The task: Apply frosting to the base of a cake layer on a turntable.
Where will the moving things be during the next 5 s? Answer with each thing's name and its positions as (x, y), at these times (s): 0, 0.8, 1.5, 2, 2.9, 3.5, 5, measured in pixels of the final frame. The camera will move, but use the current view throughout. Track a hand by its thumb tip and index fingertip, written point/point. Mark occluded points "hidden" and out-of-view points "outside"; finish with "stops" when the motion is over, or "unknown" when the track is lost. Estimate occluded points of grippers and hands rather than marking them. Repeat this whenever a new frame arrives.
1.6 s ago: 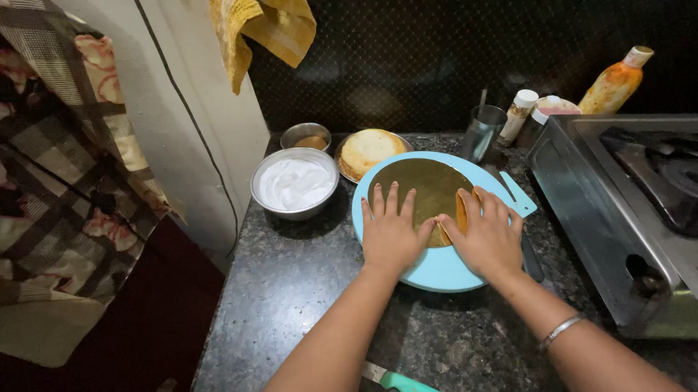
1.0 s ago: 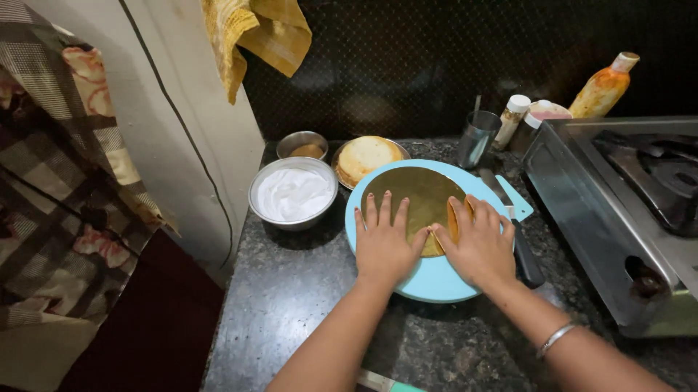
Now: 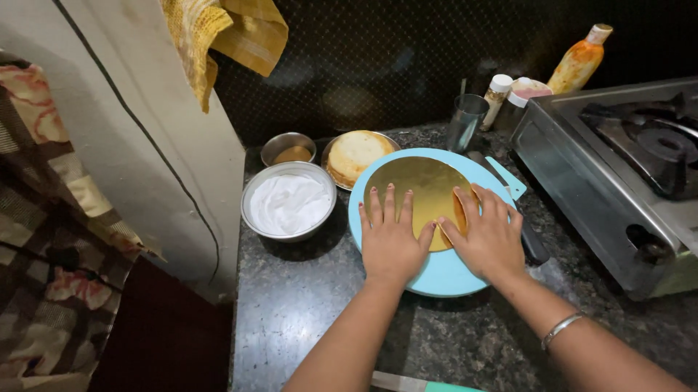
round gold cake board: (420, 203) (420, 203) (431, 206) (430, 207) (430, 208) (437, 205) (432, 212)
left hand: (432, 224)/(407, 191) (431, 224)/(408, 190) (421, 220)/(411, 195) (427, 226)/(409, 194) (410, 220)/(404, 196) (397, 217)/(382, 190) (374, 197)/(382, 198)
right hand: (442, 223)/(461, 188) (441, 223)/(462, 191) (445, 224)/(469, 190) (436, 228)/(458, 191) (455, 220)/(468, 188) (472, 214)/(489, 173) (392, 222)/(387, 184)

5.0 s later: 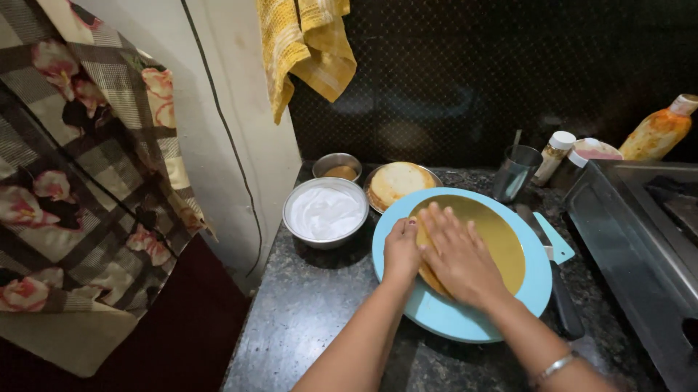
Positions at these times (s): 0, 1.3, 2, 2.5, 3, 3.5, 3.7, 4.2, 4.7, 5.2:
left hand: (412, 221)/(420, 223) (479, 251)/(465, 212) (456, 230)/(421, 201) (442, 231)/(411, 206) (431, 231)/(415, 209) (430, 231)/(405, 209) (430, 229)/(399, 206) (446, 239)/(428, 210) (454, 237)/(448, 200) (444, 234)/(422, 208)
right hand: (423, 246)/(426, 210) (500, 224)/(500, 213) (503, 227)/(502, 215) (489, 237)/(507, 210) (442, 256)/(437, 223) (446, 243)/(471, 211) (452, 239)/(498, 212) (453, 245)/(465, 212) (454, 241)/(455, 209) (453, 240)/(481, 210)

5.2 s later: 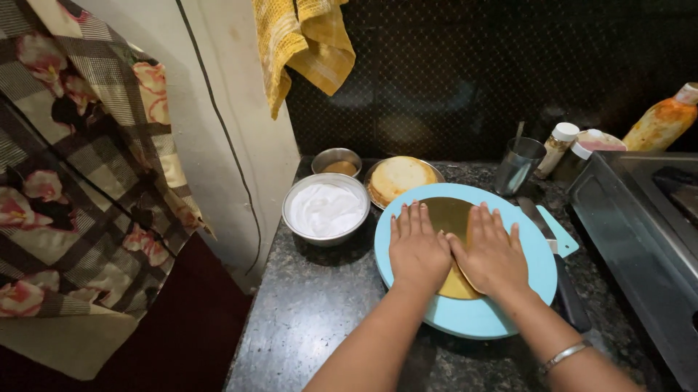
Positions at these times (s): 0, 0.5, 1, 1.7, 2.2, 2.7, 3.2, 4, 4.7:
left hand: (441, 232)/(419, 205) (449, 239)/(441, 207) (446, 233)/(405, 209) (449, 241)/(431, 214) (455, 241)/(432, 213) (450, 244)/(429, 217) (445, 245)/(417, 219) (482, 243)/(447, 209) (434, 237)/(408, 210)
right hand: (450, 237)/(480, 207) (454, 240)/(452, 210) (457, 237)/(502, 210) (457, 238)/(478, 208) (475, 232)/(498, 202) (453, 251)/(472, 217) (460, 244)/(508, 217) (482, 248)/(506, 218) (487, 245)/(513, 219)

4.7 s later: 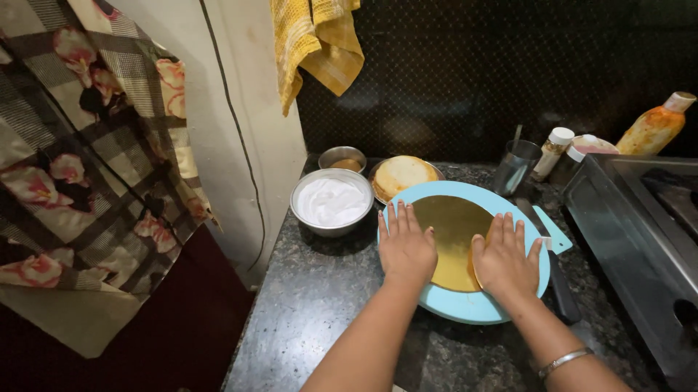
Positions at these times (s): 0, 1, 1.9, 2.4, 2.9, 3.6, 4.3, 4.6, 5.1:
left hand: (429, 229)/(405, 204) (428, 230)/(403, 205) (428, 233)/(410, 204) (437, 233)/(412, 204) (443, 231)/(430, 201) (464, 214)/(452, 190) (467, 214)/(451, 188) (467, 213)/(458, 217) (464, 215)/(456, 217)
right hand: (479, 238)/(503, 215) (442, 249)/(457, 215) (482, 240)/(506, 214) (481, 240)/(508, 214) (476, 234)/(501, 205) (475, 209)/(497, 177) (477, 203)/(491, 182) (475, 201)/(476, 191) (469, 216)/(470, 212)

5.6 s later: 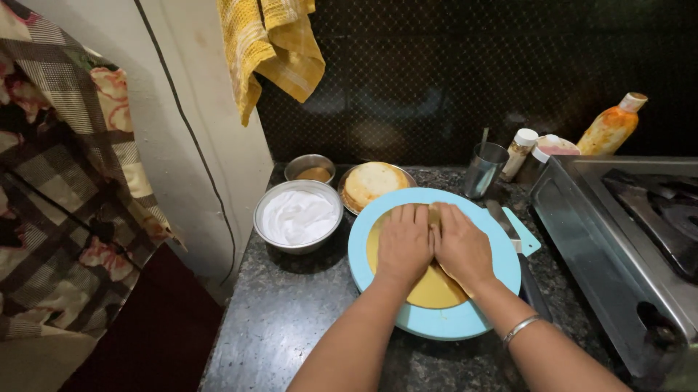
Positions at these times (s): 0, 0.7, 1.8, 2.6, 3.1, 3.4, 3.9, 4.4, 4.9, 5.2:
steel tumbler: (485, 170) (485, 170) (482, 168) (475, 167) (440, 163) (432, 170) (429, 172) (420, 186) (416, 191) (415, 191)
metal spoon: (484, 142) (484, 142) (484, 142) (471, 148) (436, 128) (419, 142) (414, 145) (418, 163) (421, 184) (422, 183)
left hand: (433, 226)/(425, 214) (426, 231)/(421, 208) (425, 232)/(421, 207) (424, 230)/(421, 206) (424, 228)/(408, 191) (434, 217)/(394, 183) (447, 203)/(402, 166) (438, 203)/(408, 172) (436, 209)/(404, 181) (437, 210)/(407, 183)
right hand: (432, 225)/(435, 207) (474, 190)/(506, 148) (478, 189)/(494, 155) (481, 171)/(488, 171) (455, 156)/(463, 155) (446, 169)/(452, 168) (442, 177)/(447, 175) (407, 183)/(410, 158) (418, 180)/(421, 177) (423, 179)/(425, 174)

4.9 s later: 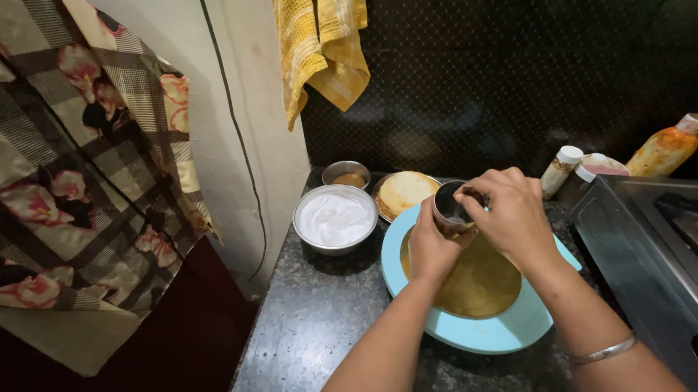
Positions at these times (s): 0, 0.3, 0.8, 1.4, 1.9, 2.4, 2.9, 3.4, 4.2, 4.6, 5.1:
metal spoon: (462, 203) (463, 202) (468, 206) (462, 200) (462, 202) (461, 205) (467, 208) (468, 207) (471, 207) (464, 208) (476, 184)
right hand: (460, 199)/(463, 196) (466, 198)/(467, 193) (472, 197)/(476, 195) (458, 200)/(458, 195) (469, 195)/(471, 193) (470, 198)/(474, 196) (471, 199)/(475, 199) (469, 200)/(471, 201) (475, 199)/(480, 198) (473, 194)/(479, 193) (456, 200)/(488, 155)

